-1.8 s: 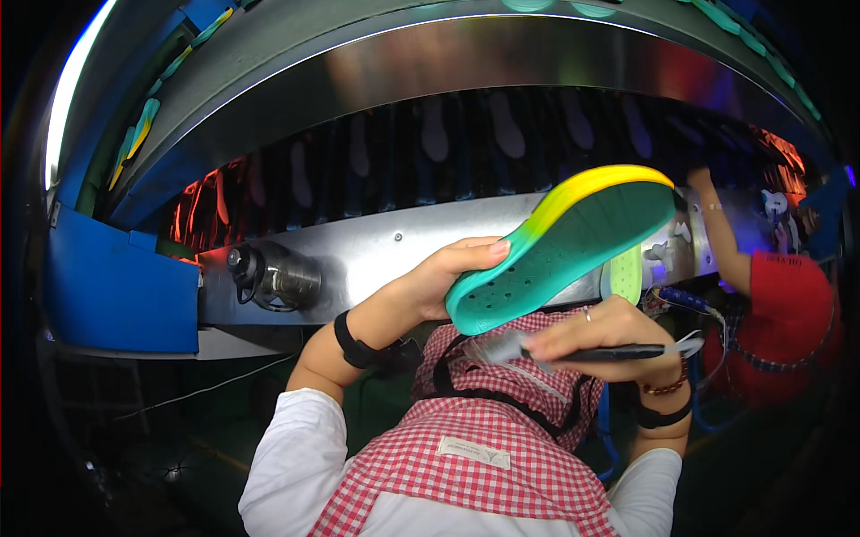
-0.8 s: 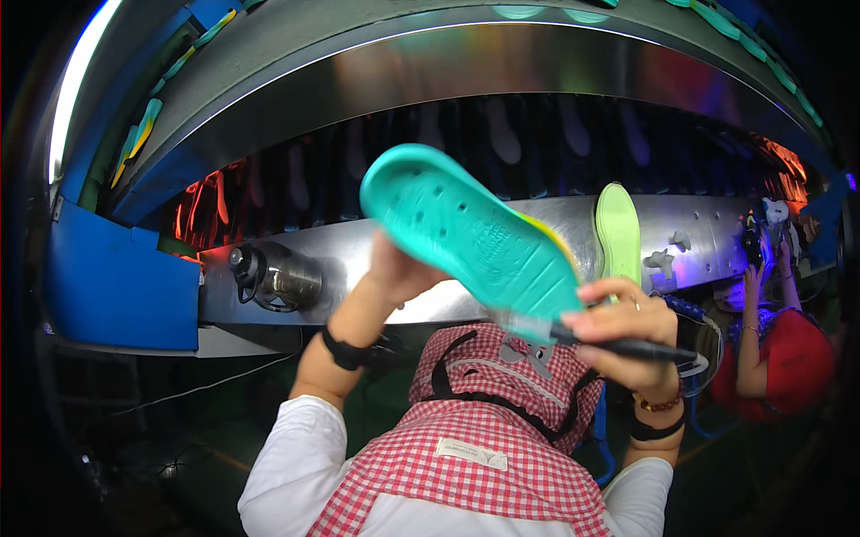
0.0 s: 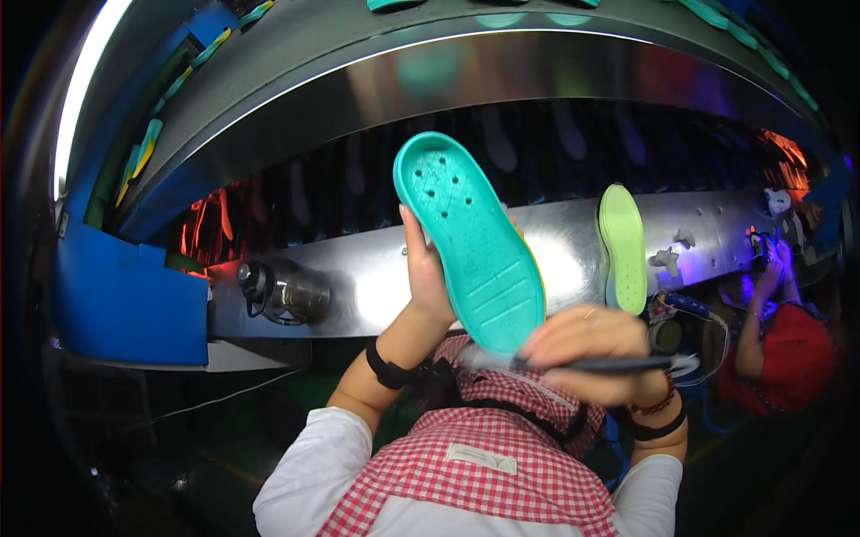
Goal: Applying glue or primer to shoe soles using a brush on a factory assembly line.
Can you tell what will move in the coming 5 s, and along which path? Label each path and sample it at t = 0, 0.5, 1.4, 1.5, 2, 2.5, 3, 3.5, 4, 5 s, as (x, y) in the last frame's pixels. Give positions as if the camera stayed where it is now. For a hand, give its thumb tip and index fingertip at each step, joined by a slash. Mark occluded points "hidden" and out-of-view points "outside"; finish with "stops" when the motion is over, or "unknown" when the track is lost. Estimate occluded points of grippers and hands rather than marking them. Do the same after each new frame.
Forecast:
black-handled glue brush: (571, 362) (570, 286) (574, 313) (572, 359) (586, 351) (602, 310) (588, 270) (577, 273) (609, 267) (617, 262)
teal and yellow shoe sole: (470, 244) (471, 193) (524, 164) (544, 192) (551, 287) (529, 264) (553, 228) (523, 240) (213, 105) (147, 128)
teal and yellow shoe sole: hidden hidden hidden hidden hidden outside outside outside outside (312, 84)
left hand: (401, 203)/(494, 188) (405, 190)/(498, 173) (451, 193)/(511, 172) (479, 198)/(534, 198) (529, 260)/(551, 269) (499, 244)/(522, 251) (498, 224)/(537, 235) (490, 234)/(522, 238) (180, 150)/(220, 99) (281, 144)/(287, 115)
right hand: (546, 363)/(539, 344) (578, 294)/(568, 273) (560, 327)/(556, 308) (556, 366)/(549, 350) (583, 355)/(565, 348) (596, 327)/(586, 311) (584, 271)/(574, 260) (571, 274)/(568, 260) (632, 269)/(615, 253) (619, 268)/(617, 248)

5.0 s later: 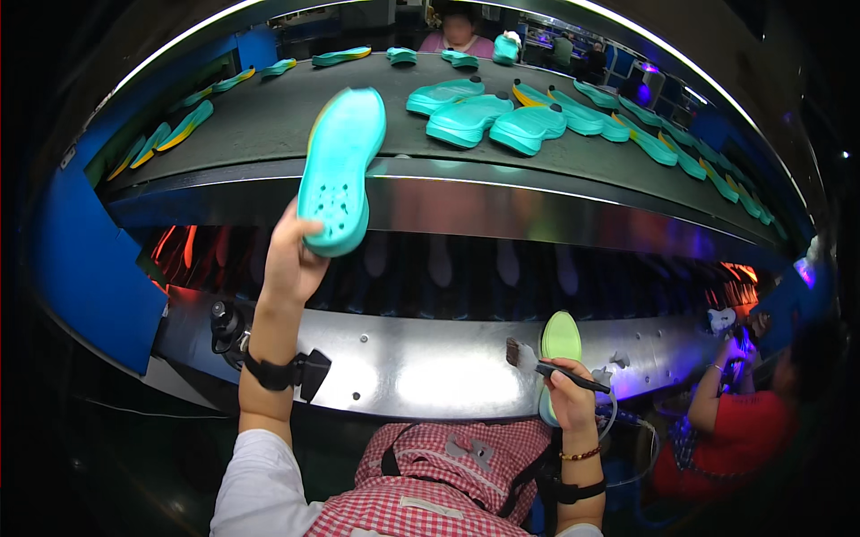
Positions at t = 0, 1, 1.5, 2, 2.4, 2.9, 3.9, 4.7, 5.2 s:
black-handled glue brush: (555, 371) (501, 368) (518, 372) (532, 393) (526, 385) (536, 381) (511, 425) (530, 397) (513, 434)
teal and yellow shoe sole: (340, 170) (479, 382) (476, 378) (471, 379) (472, 372) (468, 359) (431, 322) (448, 305) (520, 355)
left hand: (309, 215)/(316, 191) (436, 342)/(483, 343) (431, 329)/(488, 331) (435, 326)/(494, 334) (426, 322)/(492, 326) (421, 311)/(490, 320) (365, 297)/(450, 279) (383, 292)/(467, 285) (467, 350)/(496, 362)
right hand: (556, 375)/(557, 359) (495, 367)/(496, 353) (506, 381)/(505, 364) (510, 403)/(508, 385) (510, 399)/(509, 382) (517, 402)/(515, 384) (502, 435)/(499, 419) (528, 409)/(524, 392) (507, 445)/(497, 430)

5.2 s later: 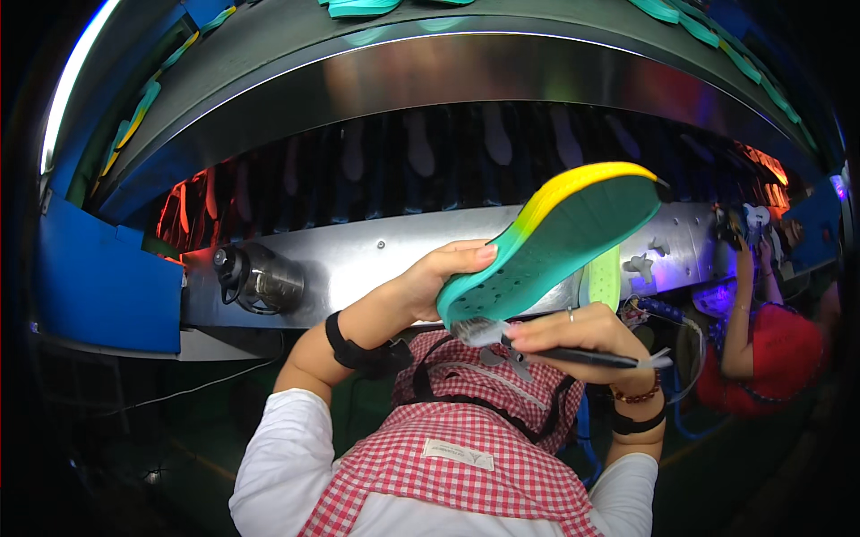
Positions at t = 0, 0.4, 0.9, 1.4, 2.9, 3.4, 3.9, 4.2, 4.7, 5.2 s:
black-handled glue brush: (548, 348) (578, 357) (573, 344) (568, 320) (537, 355) (560, 291) (552, 287) (557, 301) (554, 348) (570, 326)
teal and yellow shoe sole: (551, 244) (521, 278) (497, 277) (444, 225) (441, 214) (446, 187) (499, 167) (513, 161) (545, 255) (518, 278)
left hand: (484, 245)/(523, 255) (488, 262)/(510, 281) (431, 241)/(479, 255) (397, 182)/(468, 181) (359, 193)/(458, 153) (356, 154)/(477, 135) (428, 184)/(499, 171) (445, 176)/(503, 168) (518, 224)/(540, 233) (499, 253)/(520, 261)
right hand: (542, 361)/(529, 343) (568, 357)/(553, 347) (572, 350)/(564, 335) (556, 337)/(555, 313) (525, 352)/(520, 330) (561, 304)/(558, 282) (544, 308)/(541, 283) (551, 308)/(546, 281) (552, 350)/(535, 339) (571, 335)/(548, 329)

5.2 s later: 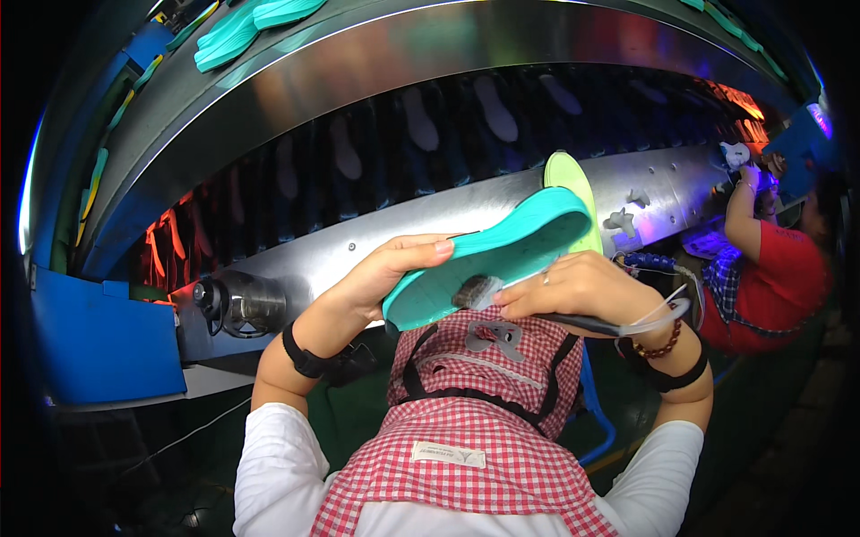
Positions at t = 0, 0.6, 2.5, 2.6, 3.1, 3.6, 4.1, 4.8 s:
black-handled glue brush: (540, 309) (556, 312) (562, 224) (563, 227) (578, 229) (601, 225) (606, 228) (611, 228)
teal and yellow shoe sole: (486, 260) (463, 258) (99, 174) stops
teal and yellow shoe sole: (228, 43) (228, 43) (228, 43) (228, 43) (228, 43) (228, 43) (228, 43) outside
teal and yellow shoe sole: (288, 11) (288, 11) (276, 7) (278, 9) outside outside outside outside
left hand: (451, 246)/(478, 247) (431, 252)/(462, 248) (242, 42)/(229, 44) (257, 44)/(237, 49) (276, 11)/(241, 26) outside outside/(246, 11) outside
right hand: (543, 318)/(516, 316) (556, 328)/(535, 318) (579, 226)/(567, 214) (578, 228)/(566, 216) (592, 231)/(578, 221) (614, 229)/(602, 218) (624, 231)/(612, 223) (625, 233)/(614, 223)

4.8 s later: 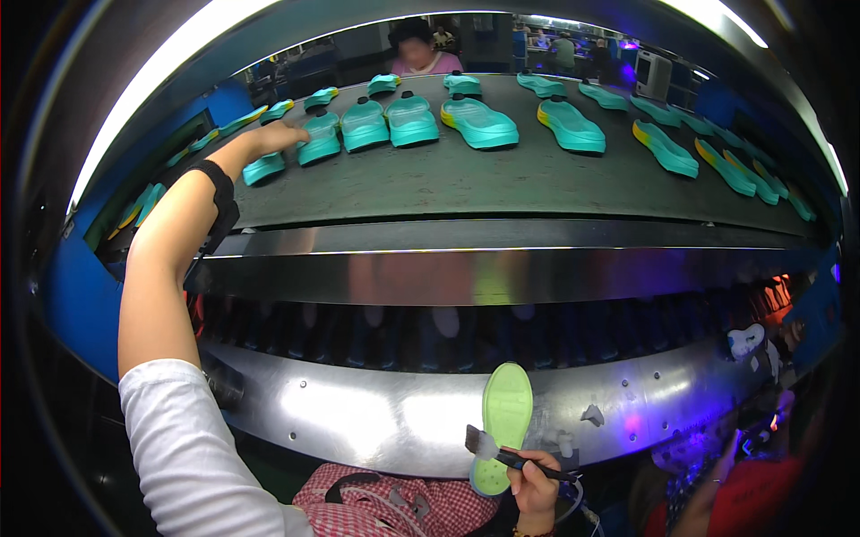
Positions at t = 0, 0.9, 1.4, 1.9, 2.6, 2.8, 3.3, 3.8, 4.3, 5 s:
black-handled glue brush: (515, 458) (521, 455) (528, 456) (528, 453) (519, 438) (505, 443) (474, 436) (467, 432) (402, 407) (513, 412)
teal and yellow shoe sole: (227, 161) (227, 161) (227, 161) (227, 161) (227, 161) (211, 171) (207, 174) (227, 239) (326, 409) (380, 418)
teal and yellow shoe sole: (265, 161) (338, 127) (353, 131) (443, 123) (418, 133) stops
teal and yellow shoe sole: (318, 138) (381, 123) (398, 125) (499, 127) (479, 127) stops
teal and yellow shoe sole: (363, 124) (429, 115) (445, 114) (536, 114) (512, 108) stops
teal and yellow shoe sole: (411, 119) (476, 115) (494, 116) (583, 124) (546, 115) stops
teal and yellow shoe sole: (480, 122) (528, 123) (545, 125) (627, 137) (599, 130) stops
teal and yellow shoe sole: (571, 126) (575, 125) (590, 128) (661, 143) (639, 136) stops
left hand: (312, 143)/(302, 134) (345, 163)/(355, 137) (367, 159)/(383, 136) (463, 161)/(498, 139) (212, 190)/(205, 157) (221, 198)/(197, 173) (218, 186)/(209, 177) (183, 270)/(181, 250) (308, 408)/(350, 406) (357, 389)/(373, 387)
right hand: (528, 466)/(520, 454) (533, 461)/(526, 449) (541, 463)/(533, 452) (541, 462)/(535, 449) (528, 449)/(530, 434) (512, 450)/(514, 436) (487, 443)/(482, 428) (472, 428)/(462, 413) (398, 417)/(402, 399) (517, 424)/(521, 400)

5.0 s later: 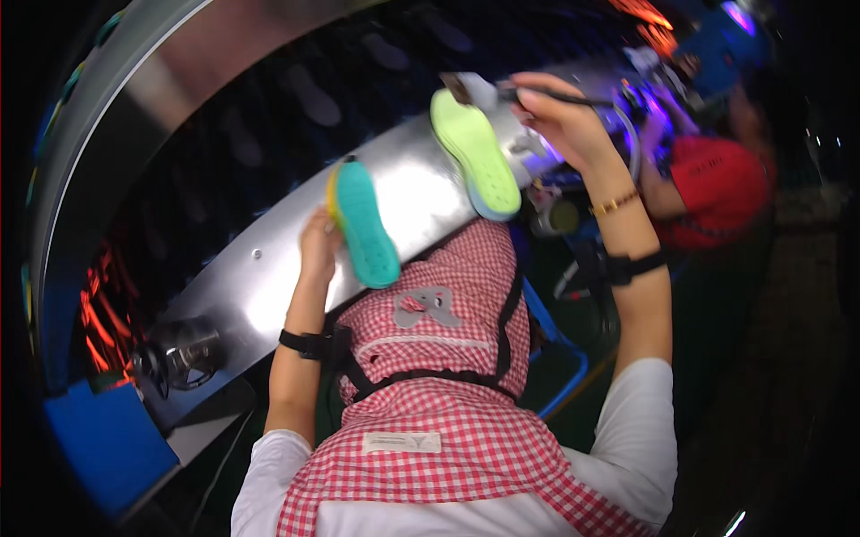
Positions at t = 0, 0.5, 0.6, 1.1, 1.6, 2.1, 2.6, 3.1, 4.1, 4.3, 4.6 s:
black-handled glue brush: (517, 93) (507, 33) (518, 20) (544, 12) (518, 21) (471, 42) (523, 229) (505, 215) (457, 204) (448, 186) (433, 164)
teal and yellow shoe sole: (361, 223) (349, 238) (349, 238) (349, 238) (349, 238) (349, 238) (346, 244) (343, 222) (402, 225) (401, 235) (405, 235)
left hand: (321, 208)/(333, 198) (567, 345)/(556, 323) (566, 339)/(552, 308) (506, 268)/(505, 290) (591, 305)/(588, 303) (560, 353)/(539, 356) (369, 285)/(353, 268) (354, 268)/(357, 255) (332, 200)/(405, 181) (333, 207)/(407, 188) (340, 205)/(411, 188)
right hand: (530, 99)/(517, 82) (520, 39)/(509, 27) (532, 22)/(524, 10) (558, 14)/(549, 2) outside (489, 61)/(476, 19) (506, 234)/(508, 212) (492, 222)/(493, 202) (459, 212)/(450, 192) (447, 192)/(440, 174) (424, 172)/(419, 158)

